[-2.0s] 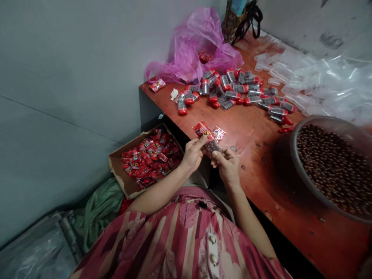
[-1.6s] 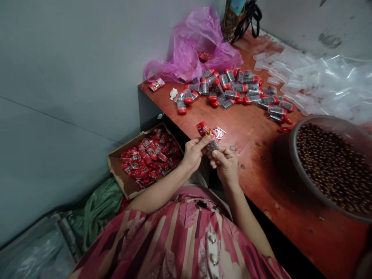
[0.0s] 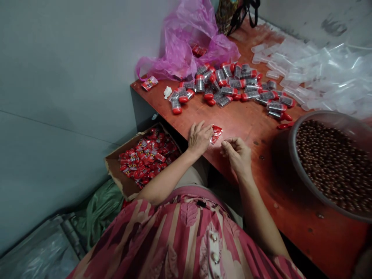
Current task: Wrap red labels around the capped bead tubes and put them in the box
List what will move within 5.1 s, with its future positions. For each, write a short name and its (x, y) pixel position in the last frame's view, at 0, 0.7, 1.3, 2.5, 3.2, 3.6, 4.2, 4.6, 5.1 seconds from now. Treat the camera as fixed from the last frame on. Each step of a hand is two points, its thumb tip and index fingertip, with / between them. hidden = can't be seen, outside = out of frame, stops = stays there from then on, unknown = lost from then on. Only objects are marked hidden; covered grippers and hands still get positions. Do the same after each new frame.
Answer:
red label sleeve: (216, 134) (196, 131) (177, 127) (173, 127) (194, 127) (200, 128) (205, 130) (213, 149) (202, 128)
red-capped bead tube: hidden hidden hidden (199, 113) (204, 140) (206, 141) (210, 144) (208, 151) (205, 144)
right hand: (224, 141)/(226, 142) (208, 114)/(207, 112) (205, 97)/(200, 92) (194, 116)/(198, 118) (200, 146)/(201, 144) unknown

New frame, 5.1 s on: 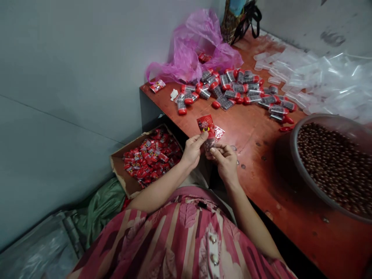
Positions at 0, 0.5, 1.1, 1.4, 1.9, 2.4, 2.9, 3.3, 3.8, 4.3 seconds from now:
red label sleeve: (206, 126) (207, 128) (203, 133) (210, 133) (205, 135) (206, 139) (184, 138) hidden hidden hidden
red-capped bead tube: (209, 142) (210, 143) (209, 146) (211, 148) (210, 150) (208, 150) (189, 144) hidden hidden hidden
red label sleeve: hidden hidden hidden hidden hidden hidden hidden (217, 133) (218, 134) (206, 132)
left hand: (207, 132)/(209, 139) (213, 135)/(213, 140) (211, 139)/(210, 143) (213, 142)/(216, 146) (208, 143)/(209, 148) (211, 147)/(214, 151) (181, 144)/(190, 144) (216, 142)/(215, 132) (217, 134)/(220, 132) (205, 132)/(207, 137)
right hand: (212, 150)/(214, 147) (215, 150)/(217, 148) (211, 155)/(214, 152) (214, 154)/(217, 153) (212, 154)/(214, 153) (212, 153)/(214, 153) (201, 153)/(206, 150) (228, 145)/(228, 148) (224, 137)/(226, 135) (210, 126)/(211, 122)

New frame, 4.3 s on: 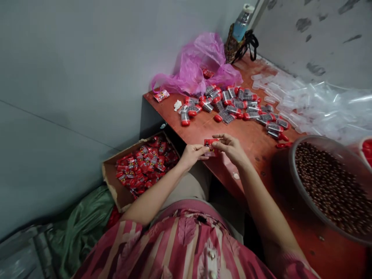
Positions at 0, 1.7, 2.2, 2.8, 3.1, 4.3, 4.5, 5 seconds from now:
red label sleeve: (211, 146) (220, 141) (217, 141) (224, 158) (214, 141) (216, 144) (211, 145) (216, 152)
red-capped bead tube: hidden (223, 154) (221, 154) (218, 161) (214, 156) (218, 158) (215, 159) (219, 160)
left hand: (211, 147)/(211, 150) (225, 149)/(222, 151) (225, 149)/(223, 155) (224, 165)/(216, 170) (215, 147)/(217, 152) (219, 151)/(218, 158) (217, 153)/(217, 158) (216, 158)/(218, 161)
right hand: (215, 140)/(215, 136) (223, 162)/(225, 156) (221, 160)/(225, 157) (229, 147)/(228, 150) (218, 164)/(219, 160) (220, 168)/(223, 166) (220, 165)/(221, 165) (220, 164)/(222, 164)

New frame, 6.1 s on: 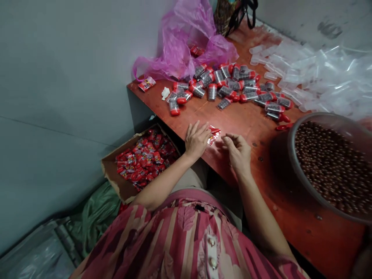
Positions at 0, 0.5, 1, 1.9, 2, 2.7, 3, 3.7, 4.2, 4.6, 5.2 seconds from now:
red label sleeve: (214, 135) (208, 140) (189, 132) (208, 131) (211, 130) (211, 128) (213, 132) (196, 138) hidden hidden hidden
red-capped bead tube: (228, 93) (228, 93) (224, 109) (214, 144) (214, 143) (214, 143) (215, 148) (201, 149) hidden hidden hidden
left hand: (211, 135)/(213, 131) (208, 138)/(208, 143) (191, 126)/(191, 130) (211, 135)/(211, 137) (213, 136)/(214, 137) (216, 136)/(215, 139) (216, 143)/(218, 145) (201, 150)/(201, 150) (210, 141)/(209, 131) (212, 135)/(216, 132) (203, 136)/(202, 141)
right hand: (224, 138)/(225, 135) (213, 124)/(216, 125) unknown

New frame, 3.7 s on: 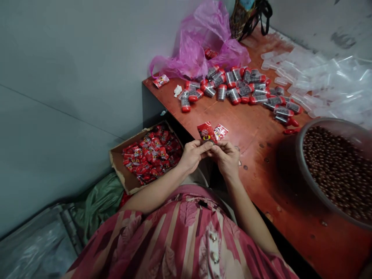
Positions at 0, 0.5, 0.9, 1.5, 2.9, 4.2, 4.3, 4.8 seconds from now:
red-capped bead tube: (234, 95) (234, 95) (234, 95) (234, 95) (230, 127) (225, 147) stops
left hand: (211, 143)/(210, 144) (218, 137)/(218, 128) (220, 133)/(225, 129) (213, 131)/(211, 137) (217, 140)/(216, 143) (219, 131)/(218, 135) (222, 134)/(221, 135) (228, 142)/(226, 146)
right hand: (212, 147)/(216, 145) (233, 143)/(232, 143) (232, 133)/(234, 130) (233, 106)/(231, 102) (230, 130)/(228, 133) (225, 152)/(221, 153) stops

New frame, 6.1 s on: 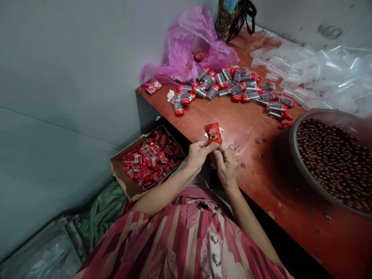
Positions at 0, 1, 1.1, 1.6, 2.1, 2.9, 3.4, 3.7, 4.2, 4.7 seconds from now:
red label sleeve: (213, 134) (207, 129) (206, 130) (206, 133) (209, 133) (214, 133) (214, 136) stops
red-capped bead tube: (216, 146) (208, 144) (209, 144) (209, 146) (210, 146) (213, 148) (216, 149) (214, 150) stops
left hand: (218, 144)/(214, 150) (205, 136)/(207, 143) (205, 135)/(209, 142) (212, 141)/(215, 146) (207, 139)/(209, 149) (206, 136)/(212, 146) unknown

